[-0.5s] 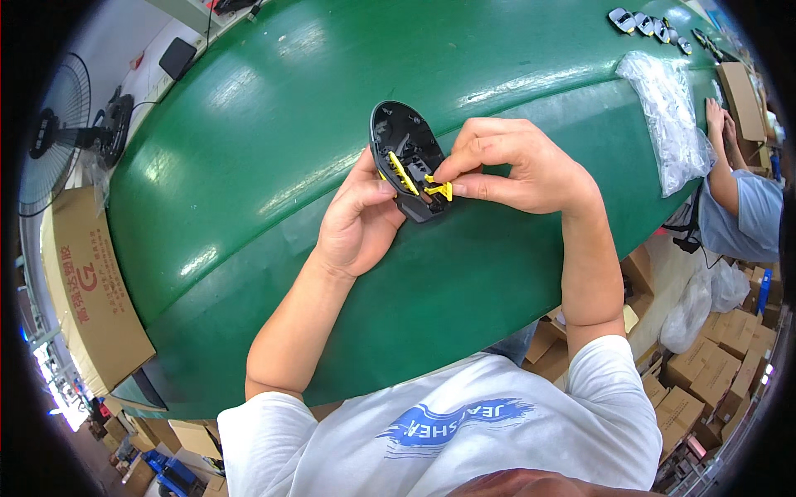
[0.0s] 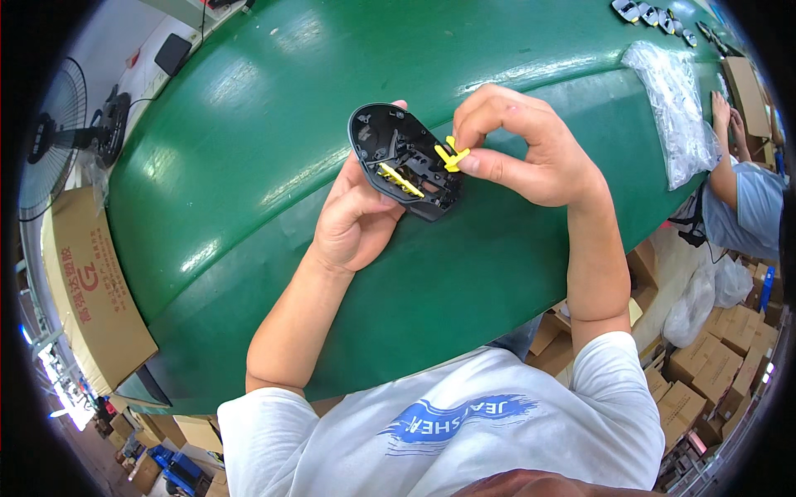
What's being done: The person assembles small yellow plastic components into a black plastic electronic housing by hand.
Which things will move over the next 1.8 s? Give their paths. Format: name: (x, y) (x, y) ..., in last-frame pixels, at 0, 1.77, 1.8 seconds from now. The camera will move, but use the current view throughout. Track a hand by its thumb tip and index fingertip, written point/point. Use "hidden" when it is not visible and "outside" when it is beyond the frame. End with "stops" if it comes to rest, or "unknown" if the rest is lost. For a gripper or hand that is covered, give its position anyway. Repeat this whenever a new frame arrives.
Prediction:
black plastic mouse housing: (404, 162) (430, 199) (430, 198)
small yellow plastic component: (451, 155) (432, 177) (431, 175)
left hand: (386, 199)/(400, 114) (452, 236)/(409, 148) (453, 237)/(404, 146)
right hand: (462, 170)/(467, 153) (460, 201)/(448, 180) (458, 200)/(446, 178)

